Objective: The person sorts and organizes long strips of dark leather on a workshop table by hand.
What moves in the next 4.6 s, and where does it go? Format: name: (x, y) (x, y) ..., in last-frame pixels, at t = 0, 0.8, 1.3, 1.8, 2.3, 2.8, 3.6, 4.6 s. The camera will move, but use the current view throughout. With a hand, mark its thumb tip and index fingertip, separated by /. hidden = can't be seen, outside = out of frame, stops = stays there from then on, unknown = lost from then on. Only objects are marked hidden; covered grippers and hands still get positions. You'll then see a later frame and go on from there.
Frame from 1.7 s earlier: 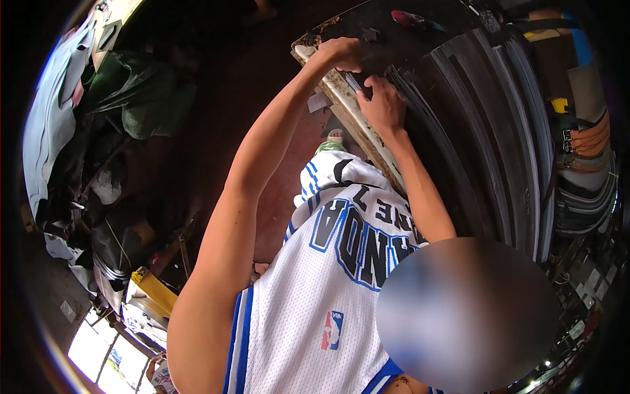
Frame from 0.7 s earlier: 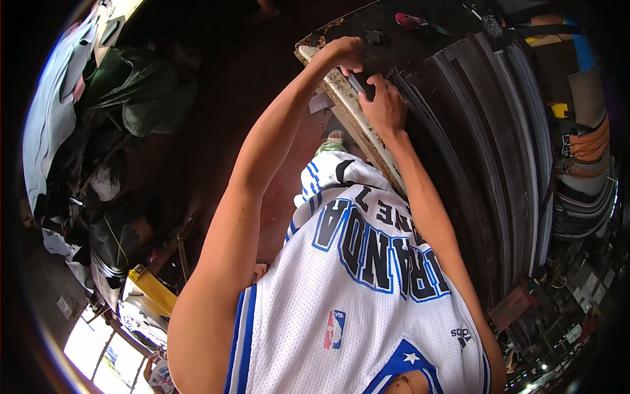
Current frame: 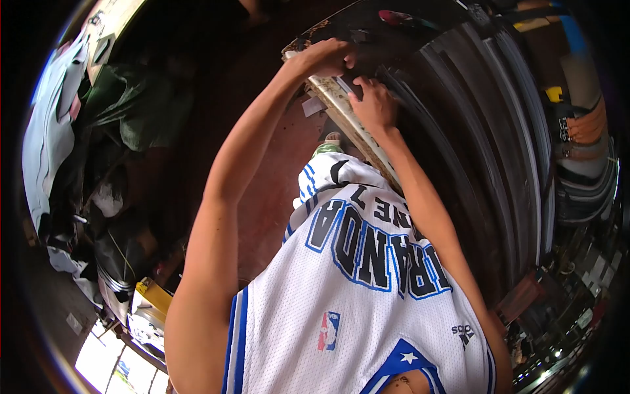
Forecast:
long dark leather strip: (352, 87) (393, 135) (396, 142) (385, 137) (384, 142) (394, 149) (415, 120) (437, 156)
left hand: (336, 71)/(347, 64) (340, 81)/(345, 76) (325, 70)/(331, 66) (296, 55)/(303, 50) (281, 50)/(289, 42) (276, 46)/(288, 38) (284, 206)/(285, 207) (388, 151)/(391, 155)
right hand: (352, 94)/(357, 83) (413, 174)/(422, 165) (419, 188)/(429, 180) (426, 204)/(436, 199) (440, 227)/(451, 217) (451, 242)/(460, 236) (414, 133)/(425, 118) (433, 168)/(444, 151)

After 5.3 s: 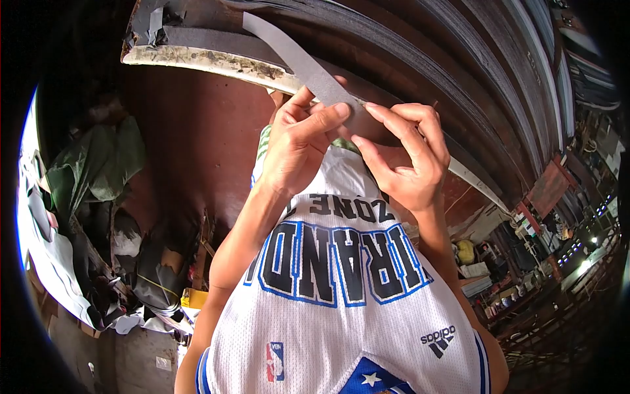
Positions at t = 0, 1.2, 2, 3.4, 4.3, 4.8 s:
long dark leather strip: (359, 116) (361, 112) (388, 125) (442, 126) (459, 122) (461, 161)
left hand: (341, 109)/(340, 84) (337, 104)/(340, 84) (361, 102)/(367, 70) (451, 122)/(450, 99) (463, 133)/(459, 115) (470, 136)/(472, 118)
right hand: (365, 141)/(372, 107) (367, 137)/(379, 102) (388, 150)/(416, 120) (454, 146)/(455, 128) (445, 158)/(453, 153) (461, 181)/(466, 162)

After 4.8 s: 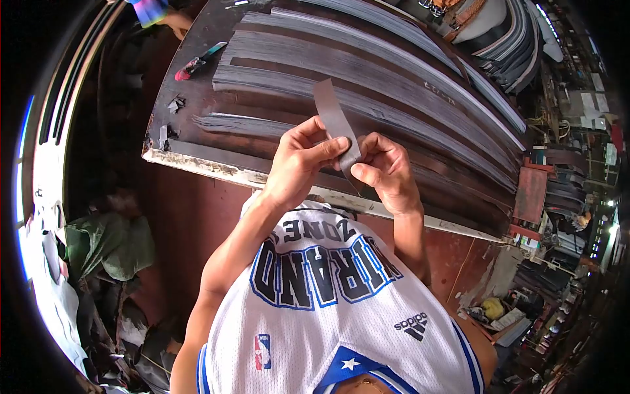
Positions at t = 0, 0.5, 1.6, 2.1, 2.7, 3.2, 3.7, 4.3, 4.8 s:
long dark leather strip: (349, 158) hidden outside (350, 166) (227, 166) (261, 162) (277, 154) (266, 155) (338, 156)
left hand: (342, 138)/(343, 129) (341, 128)/(341, 123) (335, 140)/(333, 127) (338, 138)/(336, 127) (225, 122)/(208, 119) (199, 142)/(195, 134) (196, 153)/(196, 144) (185, 145)/(185, 140) (177, 125)/(180, 127)
right hand: (356, 170)/(357, 159) (357, 148)/(354, 142) (359, 147)/(355, 144) (363, 149)/(357, 144) (326, 156)/(323, 154) (307, 157)/(306, 155) (312, 156)/(312, 152) (310, 161)/(312, 160) (372, 158)/(373, 163)

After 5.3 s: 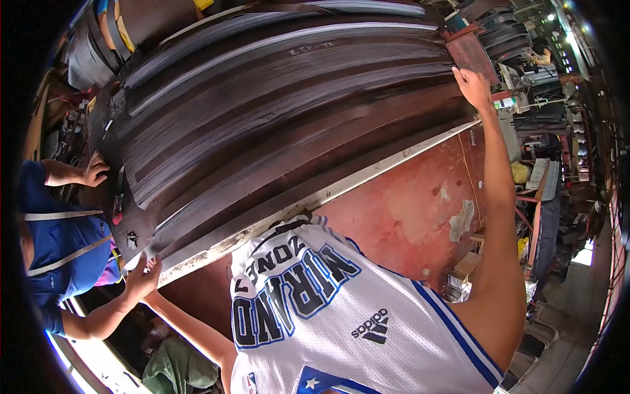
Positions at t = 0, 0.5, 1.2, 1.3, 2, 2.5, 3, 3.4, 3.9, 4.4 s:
long dark leather strip: (290, 153) (239, 171) (196, 186) (192, 190) (98, 267) (94, 335) (94, 335) hidden hidden hidden
left hand: (144, 258)/(151, 254) (131, 273)/(128, 263) (142, 297)/(140, 295) (151, 299)/(148, 297) (170, 295)/(166, 291) (159, 272)/(157, 266) (156, 278)/(153, 271) (146, 264)/(146, 257) (155, 245)/(155, 236) (178, 208)/(177, 199)
right hand: (454, 70)/(464, 80) (436, 52)/(440, 54) (391, 45)/(409, 55) (384, 46)/(405, 56) (252, 60)/(254, 54) (189, 205)/(184, 200) (179, 208)/(174, 194) (196, 192)/(191, 180) stops

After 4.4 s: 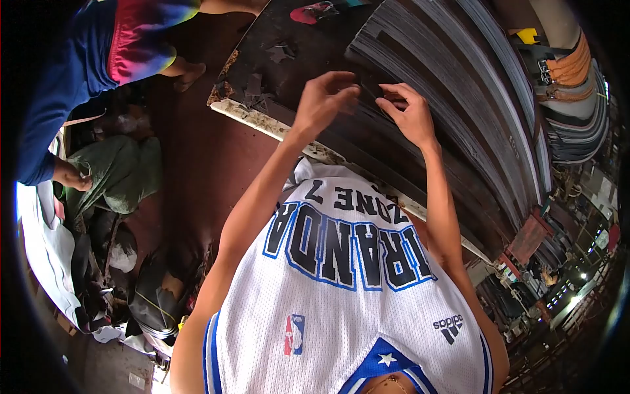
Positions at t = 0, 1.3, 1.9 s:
right hand: (381, 101)/(381, 87) (377, 103)/(380, 88) (362, 103)/(369, 85)

